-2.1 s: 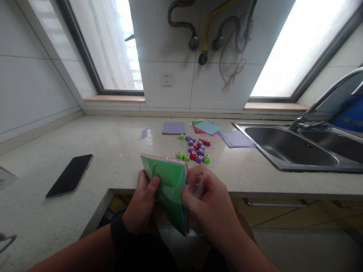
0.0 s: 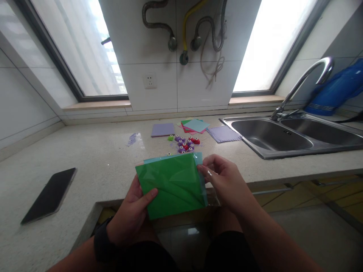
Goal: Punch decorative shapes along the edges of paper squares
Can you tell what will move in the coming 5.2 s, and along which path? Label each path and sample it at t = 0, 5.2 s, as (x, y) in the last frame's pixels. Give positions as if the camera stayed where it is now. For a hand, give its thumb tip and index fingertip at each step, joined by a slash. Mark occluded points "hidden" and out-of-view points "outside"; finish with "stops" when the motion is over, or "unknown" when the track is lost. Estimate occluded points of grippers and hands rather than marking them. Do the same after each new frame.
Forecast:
light blue paper square: (198, 160) (191, 115)
right hand: (197, 165)/(202, 169) (194, 121)/(197, 112)

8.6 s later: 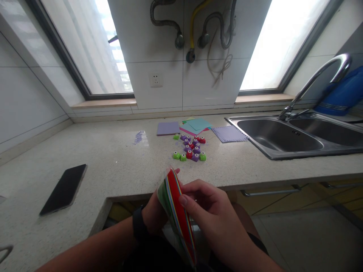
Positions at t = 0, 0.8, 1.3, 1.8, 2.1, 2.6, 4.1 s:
clear plastic pack of colored paper: (177, 213) (181, 210) (178, 212) (184, 201) (182, 187) (179, 176) (161, 164)
yellow-orange paper square: hidden hidden (180, 210) (186, 173) (190, 166) (199, 167) (198, 122)
left hand: (172, 177)/(181, 183) (171, 176)/(179, 169) (172, 176)/(176, 185) unknown
right hand: (178, 197)/(177, 195) (184, 202)/(183, 192) (181, 197)/(182, 193) (192, 191)/(186, 194) (194, 184)/(188, 182) (196, 176)/(191, 190) (205, 117)/(208, 116)

